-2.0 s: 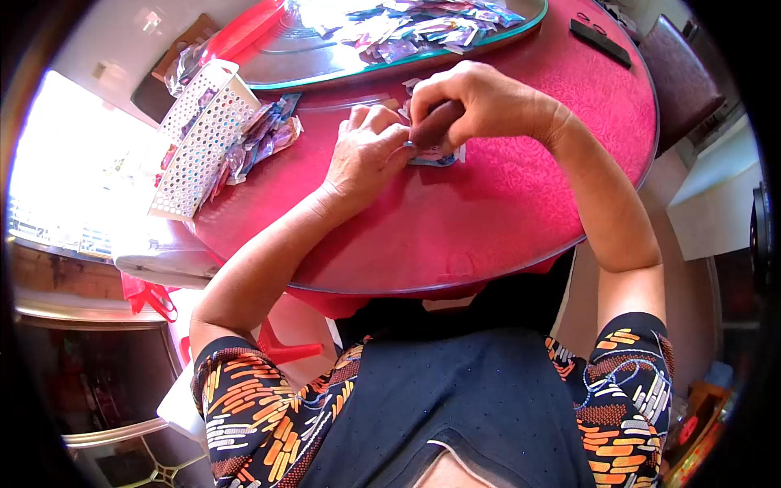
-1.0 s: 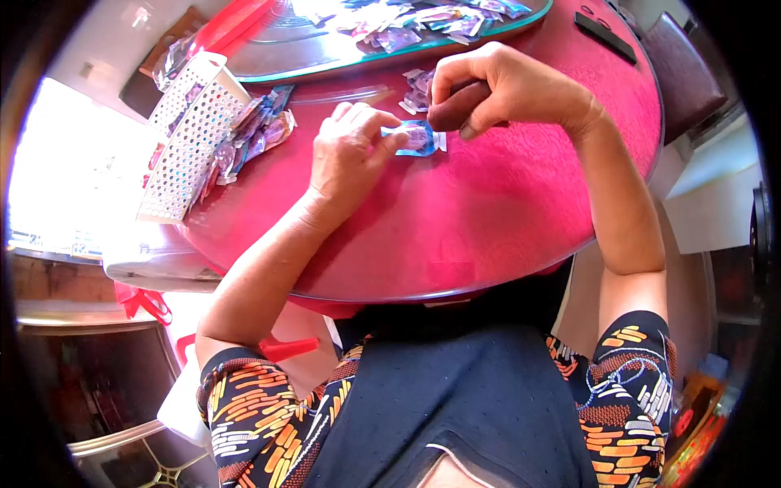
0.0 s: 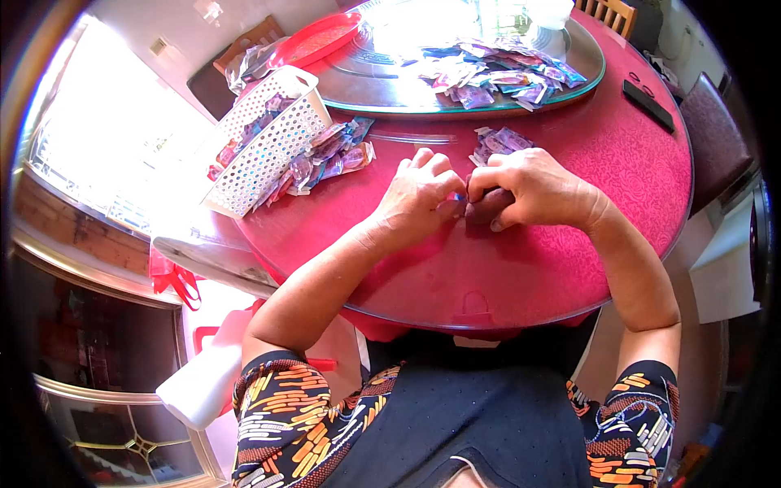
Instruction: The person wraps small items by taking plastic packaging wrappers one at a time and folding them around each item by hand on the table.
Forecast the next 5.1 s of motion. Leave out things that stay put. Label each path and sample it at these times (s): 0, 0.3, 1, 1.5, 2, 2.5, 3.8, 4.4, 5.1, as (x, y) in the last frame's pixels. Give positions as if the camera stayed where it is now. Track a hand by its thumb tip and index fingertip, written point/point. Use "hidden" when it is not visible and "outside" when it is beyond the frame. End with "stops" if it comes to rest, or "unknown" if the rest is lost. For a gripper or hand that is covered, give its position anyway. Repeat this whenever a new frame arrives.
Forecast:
dark brown folded cloth: (489, 206) (479, 196) (491, 175) (490, 191) (505, 186) (509, 185) (463, 189) (515, 210) (528, 176)
blue and pink plastic packet: (456, 199) (455, 196) (485, 200) (478, 208) hidden hidden hidden (477, 193) (491, 192)
left hand: (455, 208)/(459, 193) (452, 202)/(458, 186) (456, 202)/(454, 187) (459, 204)/(462, 190) (491, 195)/(492, 181) (495, 188)/(496, 177) (447, 188)/(448, 185) (456, 194)/(456, 183) (470, 206)/(474, 199)
right hand: (497, 225)/(482, 199) (484, 212)/(473, 188) (495, 197)/(485, 172) (494, 210)/(481, 187) (516, 198)/(497, 179) (519, 201)/(501, 182) (474, 199)/(447, 185) (526, 215)/(513, 200) (538, 202)/(515, 177)

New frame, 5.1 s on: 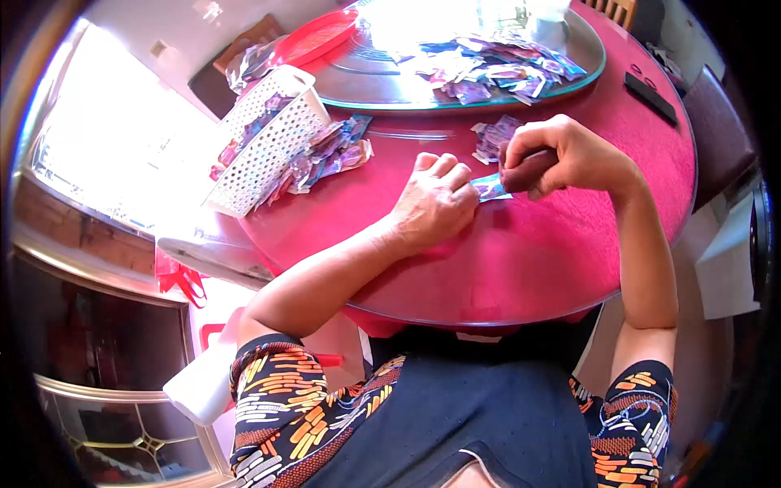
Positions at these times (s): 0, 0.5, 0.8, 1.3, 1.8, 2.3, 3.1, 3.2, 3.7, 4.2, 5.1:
dark brown folded cloth: (527, 171) (498, 174) (490, 187) (503, 191) (499, 202) (492, 190) (496, 190) (491, 208) (494, 185) (489, 197) (489, 197)
blue and pink plastic packet: (491, 188) (465, 193) (464, 191) (472, 188) (461, 187) (460, 177) (471, 178) (462, 191) (467, 194) (461, 196) (469, 179)
left hand: (470, 202)/(474, 195) (447, 185)/(439, 175) (452, 190)/(451, 180) (455, 189)/(458, 180) (448, 175)/(444, 169) (460, 187)/(450, 166) (457, 188)/(456, 171) (452, 181)/(455, 168) (455, 201)/(462, 182) (448, 196)/(454, 184) (458, 201)/(470, 179)
right hand: (538, 197)/(514, 173) (502, 199)/(482, 171) (494, 204)/(484, 180) (508, 207)/(495, 183) (501, 226)/(493, 198) (501, 215)/(479, 185) (501, 213)/(487, 183) (497, 229)/(478, 199) (496, 208)/(482, 176) (494, 220)/(476, 194) (494, 213)/(481, 186)

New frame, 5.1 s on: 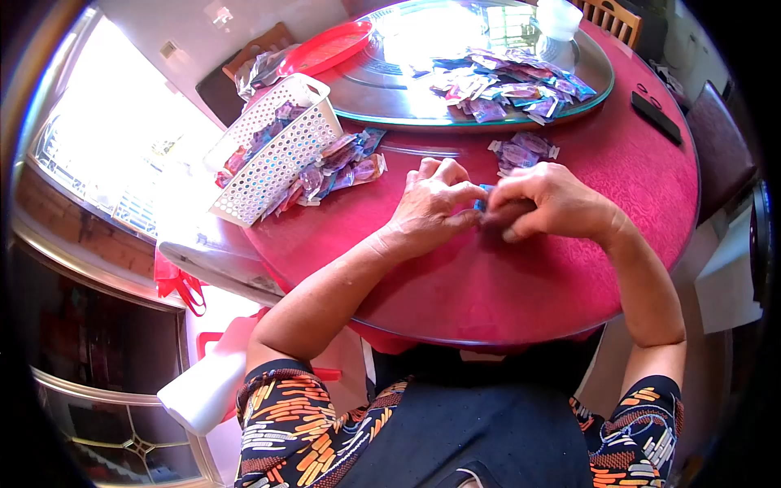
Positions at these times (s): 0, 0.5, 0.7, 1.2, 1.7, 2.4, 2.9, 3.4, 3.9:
dark brown folded cloth: (504, 217) (499, 200) (520, 201) (523, 192) (526, 188) (524, 184) (495, 249) (518, 194) (506, 200)
blue and pink plastic packet: (483, 198) (471, 202) (490, 196) (494, 200) (491, 198) (494, 202) (486, 200) (498, 226) (488, 220)
left hand: (471, 220)/(484, 198) (473, 209)/(477, 197) (474, 208)/(478, 197) (471, 208)/(477, 198) (471, 208)/(478, 199) (470, 202)/(480, 187) (474, 210)/(481, 194) (487, 247)/(477, 216) (479, 222)/(469, 209)
right hand: (508, 233)/(496, 206) (502, 221)/(490, 190) (523, 218)/(516, 195) (524, 209)/(521, 185) (531, 215)/(514, 190) (522, 211)/(509, 181) (506, 272)/(489, 247) (520, 223)/(504, 191) (508, 229)/(500, 198)

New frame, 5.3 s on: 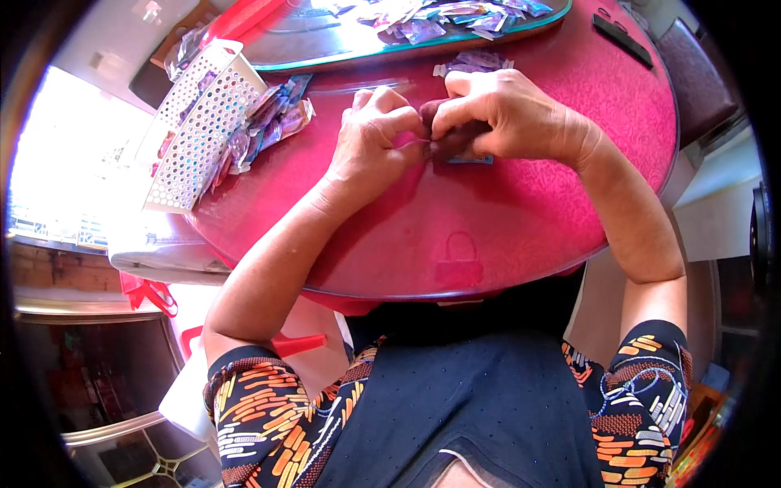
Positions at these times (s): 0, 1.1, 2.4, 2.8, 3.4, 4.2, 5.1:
dark brown folded cloth: (456, 137) (483, 130) (463, 128) (471, 87) (487, 120) (496, 128) (474, 124)
blue and pink plastic packet: (469, 155) (465, 149) (489, 170) (483, 169) (475, 153) (460, 138) (460, 134)
left hand: (419, 147)/(418, 134) (428, 148)/(431, 135) (477, 279)/(503, 214) (448, 168)/(463, 149) (438, 166)/(441, 145) (446, 171)/(444, 145) (435, 163)/(442, 142)
right hand: (462, 150)/(444, 134) (492, 160)/(473, 130) (482, 143)/(452, 135) (477, 93)/(459, 85) (496, 128)/(477, 113) (517, 134)/(495, 126) (476, 137)/(464, 122)

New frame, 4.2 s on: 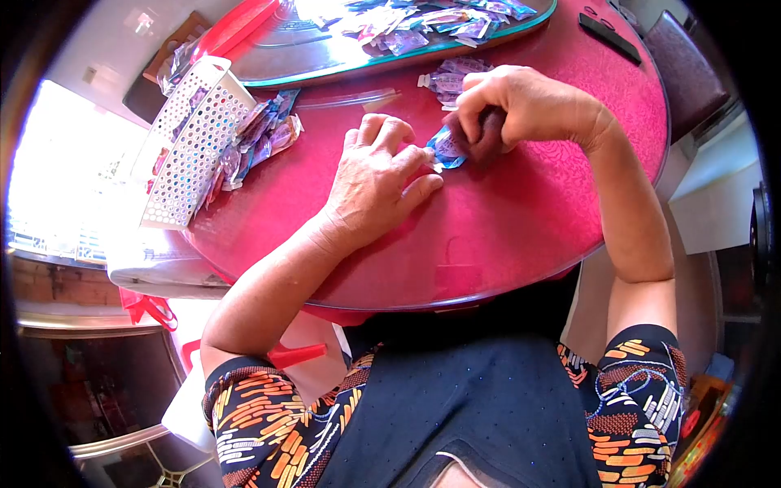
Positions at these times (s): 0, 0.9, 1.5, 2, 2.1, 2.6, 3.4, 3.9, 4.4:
dark brown folded cloth: (481, 137) (458, 135) (458, 106) (470, 109) (443, 106) (443, 124) (463, 66) (448, 117) (444, 121)
blue and pink plastic packet: (445, 149) (448, 147) (450, 146) (447, 141) (451, 145) (431, 151) (427, 138) (420, 143) (420, 144)
left hand: (432, 182)/(430, 156) (421, 174)/(427, 154) (421, 175)/(423, 155) (421, 172)/(424, 154) (420, 173)/(422, 154) (409, 162)/(413, 147) (392, 127)/(396, 127) (388, 134)/(382, 130) (387, 131)/(382, 128)
right hand: (502, 141)/(479, 135) (460, 148)/(448, 133) (463, 115)/(448, 105) (476, 120)/(461, 110) (457, 118)/(432, 109) (453, 137)/(440, 128) (469, 87)/(450, 63) (450, 129)/(441, 112) (445, 134)/(438, 113)

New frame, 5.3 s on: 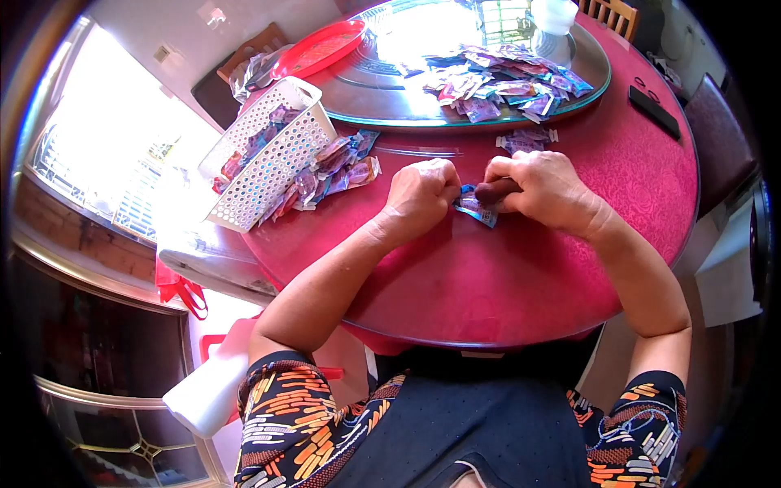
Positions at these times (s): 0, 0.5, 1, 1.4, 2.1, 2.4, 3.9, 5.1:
dark brown folded cloth: (497, 190) (504, 209) (522, 199) (524, 199) (575, 115) (571, 129) (499, 205) (490, 222)
blue and pink plastic packet: (477, 206) (467, 197) (353, 129) (339, 147) stops
purple plastic packet: (522, 146) (522, 146) (522, 146) (522, 146) (522, 146) (522, 146) (486, 225) hidden
left hand: (455, 188)/(450, 185) (450, 187)/(451, 186) (331, 126)/(336, 129) (301, 146)/(296, 140) (463, 172)/(473, 166) (493, 146)/(493, 140) (465, 216)/(470, 209) (465, 215)/(469, 210)
right hand: (490, 203)/(493, 180) (512, 231)/(492, 205) (534, 226)/(511, 199) (537, 224)/(514, 201) (570, 119)/(564, 101) (569, 136)/(560, 120) (504, 224)/(495, 198) (494, 242)/(482, 211)

